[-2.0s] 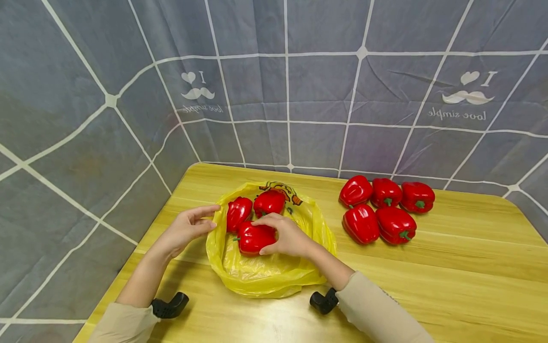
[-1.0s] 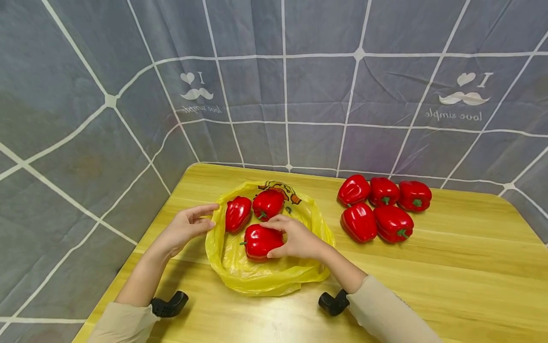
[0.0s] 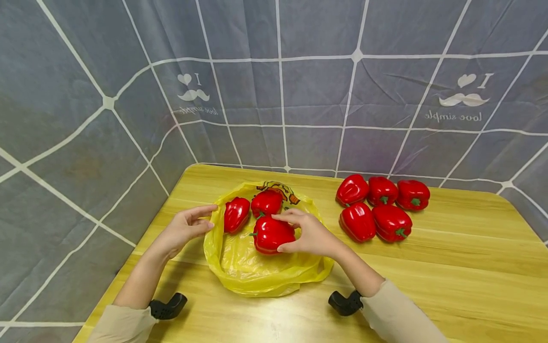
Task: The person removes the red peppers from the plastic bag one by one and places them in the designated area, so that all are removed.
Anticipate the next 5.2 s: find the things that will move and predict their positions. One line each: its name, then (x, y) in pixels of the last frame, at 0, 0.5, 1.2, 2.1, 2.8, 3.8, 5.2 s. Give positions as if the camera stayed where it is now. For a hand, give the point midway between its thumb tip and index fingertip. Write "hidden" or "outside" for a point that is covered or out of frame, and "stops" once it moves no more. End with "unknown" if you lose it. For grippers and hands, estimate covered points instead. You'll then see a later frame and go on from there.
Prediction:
red bell pepper: (273, 234) (283, 230) (300, 223) (325, 213) (350, 207) (388, 205) (431, 214)
right hand: (272, 233) (281, 229) (299, 222) (325, 213) (352, 207) (391, 206) (437, 211)

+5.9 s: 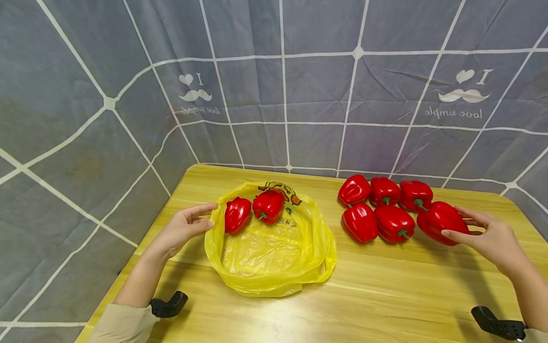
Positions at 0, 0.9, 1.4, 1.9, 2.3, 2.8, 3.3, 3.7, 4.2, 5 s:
right hand: (449, 221) (440, 224) (438, 223) (435, 220) (435, 221) (439, 213) (422, 199) (391, 189) (344, 181) (277, 193)

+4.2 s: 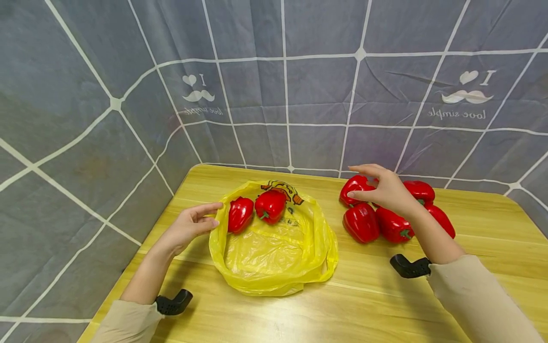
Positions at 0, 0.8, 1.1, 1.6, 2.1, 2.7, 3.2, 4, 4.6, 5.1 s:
right hand: (346, 182) (279, 194) (266, 200) (265, 207) (265, 210) (264, 211) (263, 209) (264, 211) (269, 212) (282, 211)

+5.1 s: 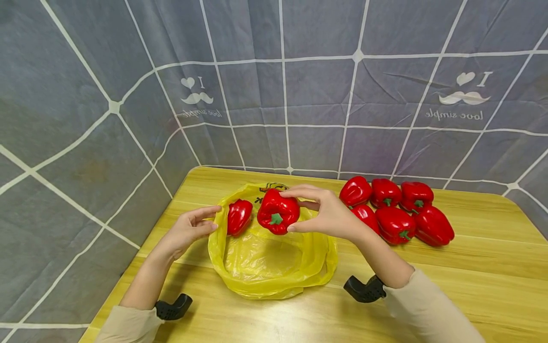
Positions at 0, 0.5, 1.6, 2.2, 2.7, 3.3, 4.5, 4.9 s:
red bell pepper: (278, 212) (298, 213) (350, 227) (367, 249) (375, 262) (371, 261) (366, 262) (366, 262)
right hand: (281, 212) (303, 214) (355, 228) (373, 248) (379, 260) (372, 265) (366, 249) (341, 239)

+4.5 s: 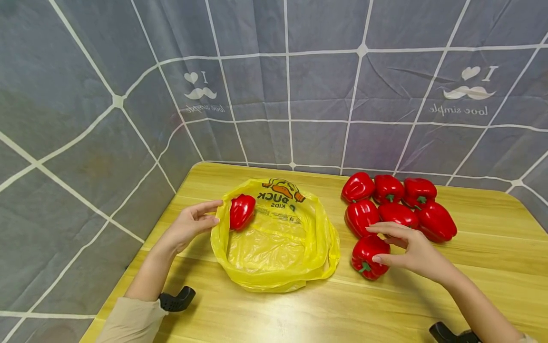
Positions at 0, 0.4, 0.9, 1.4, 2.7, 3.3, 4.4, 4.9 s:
right hand: (369, 245) (344, 234) (309, 217) (273, 210) (244, 205) (241, 204) (242, 209) (245, 212)

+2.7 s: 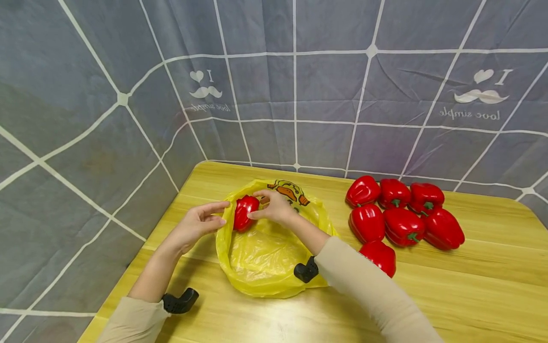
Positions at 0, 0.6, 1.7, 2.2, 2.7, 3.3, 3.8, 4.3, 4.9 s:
red bell pepper: (246, 212) (247, 212) (247, 214) (249, 217) (250, 220) (255, 215) (259, 215) (264, 211) (279, 207)
right hand: (247, 206) (244, 205) (245, 210) (248, 213) (247, 214) (254, 209) (259, 207) (266, 203) (280, 198)

